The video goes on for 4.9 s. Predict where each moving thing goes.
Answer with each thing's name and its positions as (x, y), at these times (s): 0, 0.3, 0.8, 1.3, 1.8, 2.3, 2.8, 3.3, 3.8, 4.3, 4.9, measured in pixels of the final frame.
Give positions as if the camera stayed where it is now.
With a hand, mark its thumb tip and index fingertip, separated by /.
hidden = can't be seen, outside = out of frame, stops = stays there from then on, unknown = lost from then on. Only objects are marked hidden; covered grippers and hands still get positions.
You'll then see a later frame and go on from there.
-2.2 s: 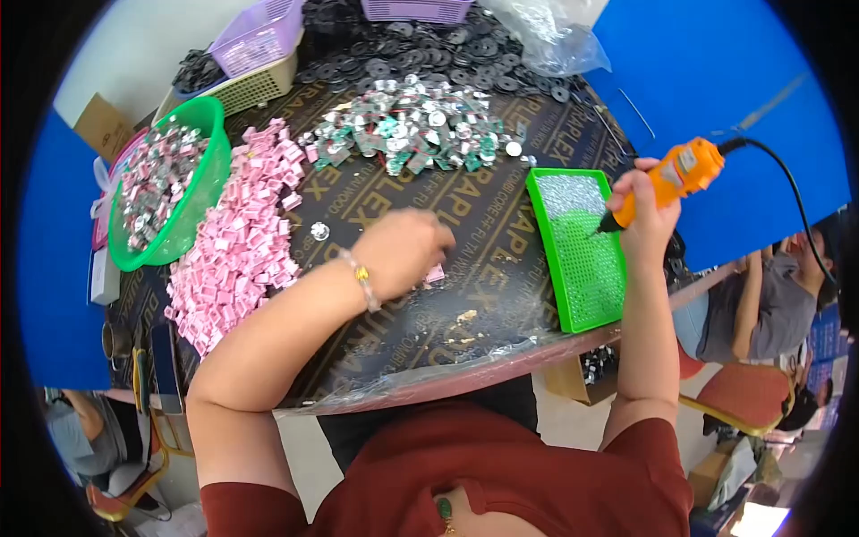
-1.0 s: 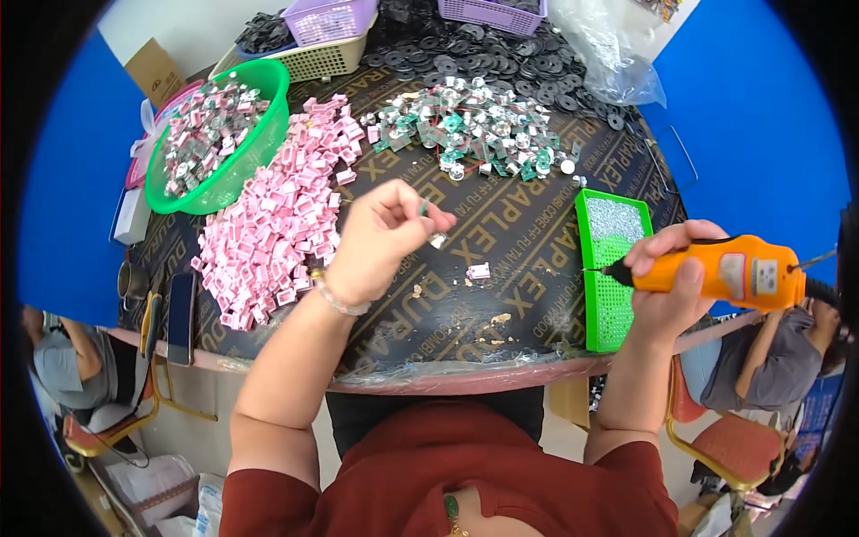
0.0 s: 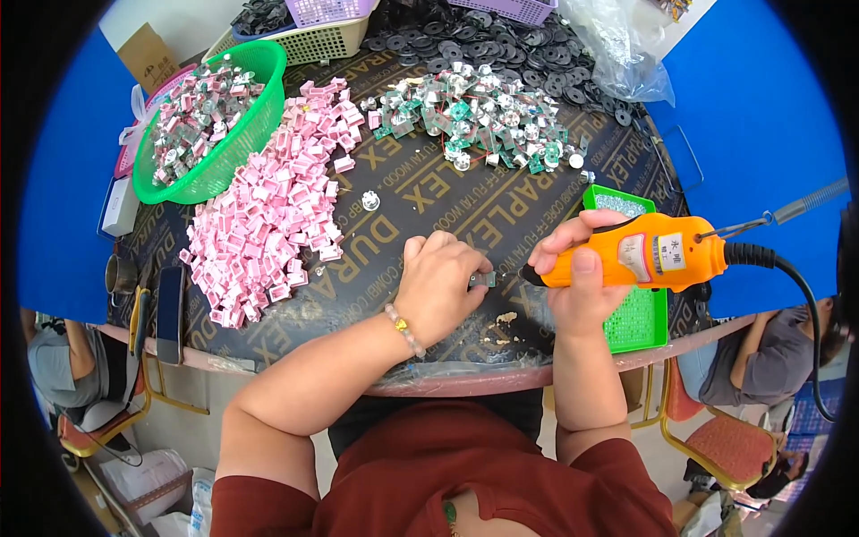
orange electric screwdriver: (634, 255) (626, 253) (619, 247) (600, 226) (723, 237) (698, 226) (725, 250) (616, 249) (593, 248) (629, 262) (684, 282)
small circuit board with wired LED: (483, 279) (482, 280) (483, 280) (486, 280) (479, 279) (480, 278) (482, 279) (484, 280) (481, 284) (467, 294) hidden
left hand: (480, 289)/(484, 273) (479, 292)/(482, 274) (480, 291)/(484, 275) (481, 291)/(481, 275) (478, 291)/(487, 268) (476, 289)/(481, 266) (477, 289)/(481, 273) (481, 290)/(482, 271) (480, 289)/(480, 273) (461, 300)/(455, 287) (390, 221)/(394, 173)
right hand: (574, 253)/(592, 212) (565, 256)/(584, 210) (545, 251)/(568, 211) (526, 234)/(537, 209) (683, 216)/(687, 202) (669, 212)/(673, 204) (699, 229)/(705, 216) (527, 262)/(549, 215) (505, 265)/(522, 231) (552, 283)/(547, 218) (638, 288)/(638, 253)

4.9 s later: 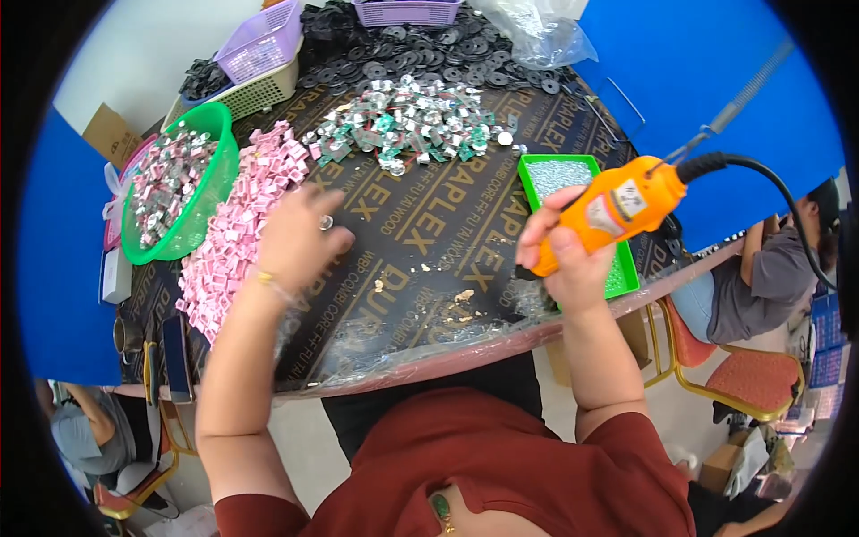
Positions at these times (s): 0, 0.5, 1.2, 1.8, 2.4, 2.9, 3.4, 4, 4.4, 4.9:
orange electric screwdriver: (607, 213) (635, 198) (678, 188) (645, 156) (645, 158) (681, 203) (587, 198) (578, 198) (576, 199) (550, 200)
small pink plastic housing: hidden hidden (366, 206) (443, 283) (444, 279) (444, 279) (444, 279) hidden hidden hidden
small circuit board with wired LED: hidden hidden (412, 180) (412, 180) (420, 168) (427, 158) (439, 260) (449, 272) (450, 278) (445, 277)
left hand: (341, 236)/(335, 194) (399, 175)/(402, 158) (360, 206)/(362, 203) (439, 300)/(442, 279) (429, 192)/(441, 176) (418, 159)/(424, 152) (441, 285)/(438, 262) (451, 290)/(447, 278) (447, 291)/(445, 280) (445, 288)/(446, 270)
right hand: (555, 231)/(553, 200) (601, 205)/(600, 177) (652, 181)/(652, 166) (615, 149)/(618, 142) (612, 153)/(617, 145) (657, 193)/(656, 167) (543, 213)/(544, 168) (530, 209)/(532, 174) (520, 216)/(525, 174) (490, 216)/(500, 179)

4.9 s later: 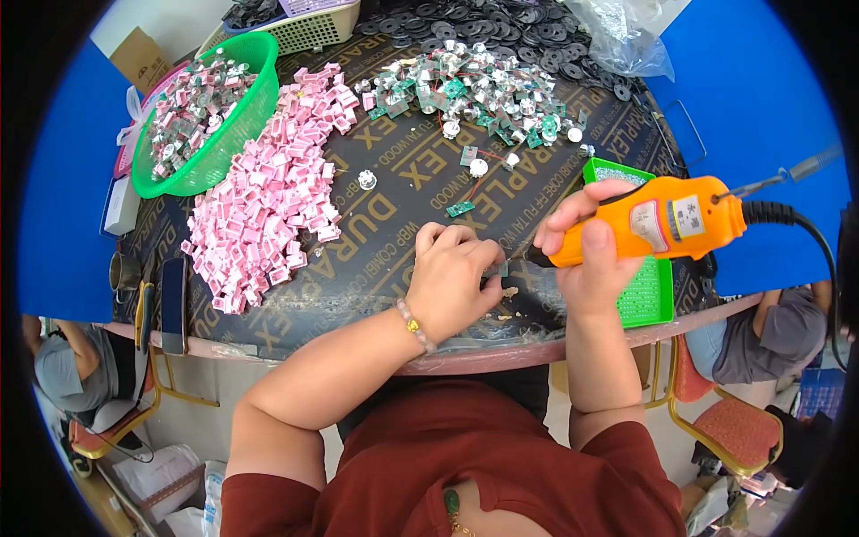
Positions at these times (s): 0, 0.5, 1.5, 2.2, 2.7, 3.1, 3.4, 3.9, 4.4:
orange electric screwdriver: (644, 224) hidden hidden (635, 225) (625, 217) (624, 214) (715, 184) (702, 182) (721, 244)

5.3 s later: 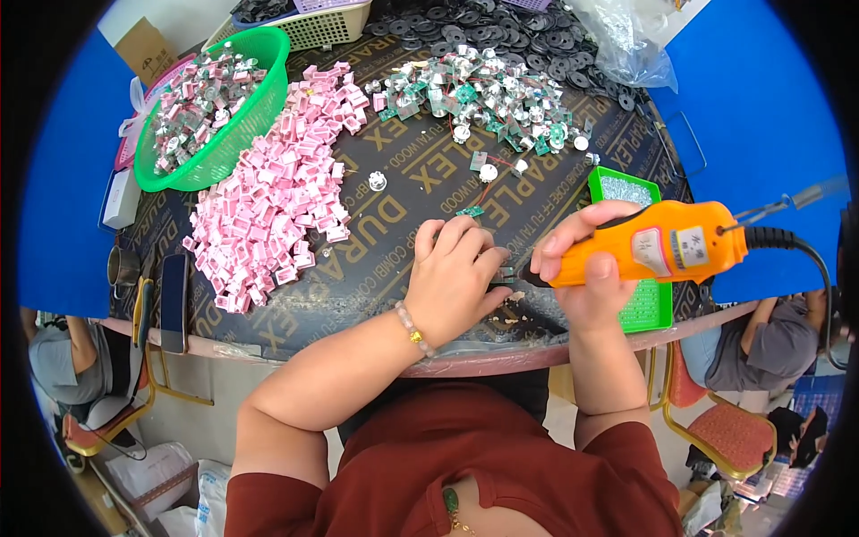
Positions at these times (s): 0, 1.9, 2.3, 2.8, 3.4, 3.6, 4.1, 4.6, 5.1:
orange electric screwdriver: (644, 248) (629, 251) (608, 250) (707, 290) (693, 284) (703, 289) (709, 301) (710, 294) (720, 286)
small circuit board with wired LED: (505, 274) (508, 273) (442, 204) (303, 78) hidden hidden hidden hidden hidden
left hand: (501, 287)/(500, 268) (499, 287)/(502, 271) (503, 281)/(498, 268) (313, 100)/(293, 86) (361, 128)/(364, 122) (358, 158)/(365, 160) (471, 243)/(473, 232) (416, 124)/(419, 122) (475, 226)/(474, 221)
right hand: (602, 266)/(597, 207) (574, 269)/(578, 223) (541, 265)/(553, 231) (687, 299)/(681, 231) (677, 290)/(671, 241) (687, 289)/(683, 246) (690, 301)/(688, 260) (695, 294)/(693, 252) (707, 284)/(704, 246)

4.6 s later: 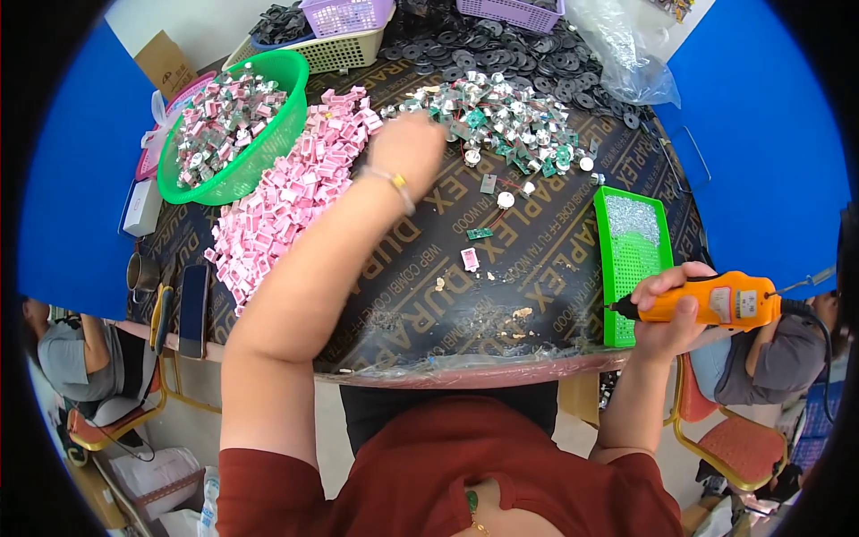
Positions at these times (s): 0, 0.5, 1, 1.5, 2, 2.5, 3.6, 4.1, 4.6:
orange electric screwdriver: (706, 302) (717, 294) (724, 292) (721, 265) (722, 267) (721, 267) (652, 252) (634, 251) (625, 244)
green circuit board with wired LED: (479, 234) (479, 234) (479, 234) (477, 216) (473, 195) (491, 257) (505, 288) stops
small pink plastic housing: hidden (494, 250) (499, 270) (505, 290) (505, 290) (505, 290) hidden hidden hidden
left hand: (426, 149)/(429, 146) (482, 246)/(481, 240) (500, 299)/(513, 292) (498, 260)/(501, 241) (474, 207)/(467, 200) (492, 272)/(492, 254) (495, 296)/(504, 281) stops
right hand: (690, 303)/(689, 263) (703, 292)/(701, 256) (706, 286)/(707, 258) (698, 251)/(703, 240) (698, 249)/(704, 241) (696, 249)/(702, 242) (590, 259)/(605, 215) (571, 254)/(587, 216) (561, 251)/(576, 215)

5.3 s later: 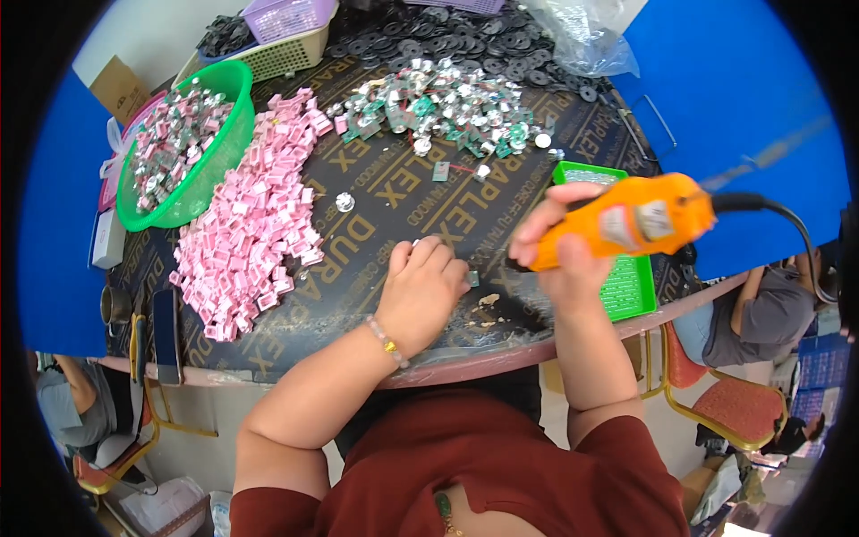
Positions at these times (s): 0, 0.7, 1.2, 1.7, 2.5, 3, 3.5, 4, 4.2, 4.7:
orange electric screwdriver: (620, 223) (670, 201) (671, 265) (588, 244) (575, 252) (680, 271) (665, 267) (682, 271) (687, 273) (706, 283)
green circuit board with wired LED: (471, 278) (473, 280) (475, 280) (477, 278) (299, 171) (180, 105) hidden hidden hidden hidden
small pink plastic housing: (417, 251) (417, 251) (417, 251) (417, 251) (417, 251) (417, 251) (417, 251) (417, 251) (430, 250) (461, 270)
small circuit board with wired LED: (440, 172) (440, 172) (440, 172) (440, 172) (440, 172) (440, 172) (439, 184) (439, 197) hidden hidden
left hand: (464, 288)/(465, 272) (467, 292)/(470, 270) (467, 290)/(469, 272) (469, 289)/(469, 273) (478, 285)/(472, 279) (204, 109)/(200, 95) (427, 182)/(443, 168) (432, 209)/(433, 198) (431, 255)/(436, 242) (459, 265)/(453, 254)
right hand: (561, 234)/(565, 189) (636, 191)/(640, 181) (629, 273)/(634, 217) (509, 268)/(521, 215) (507, 268)/(519, 234) (668, 285)/(654, 223) (640, 275)/(636, 225) (664, 277)/(658, 231) (668, 277)/(665, 231) (689, 280)/(689, 242)

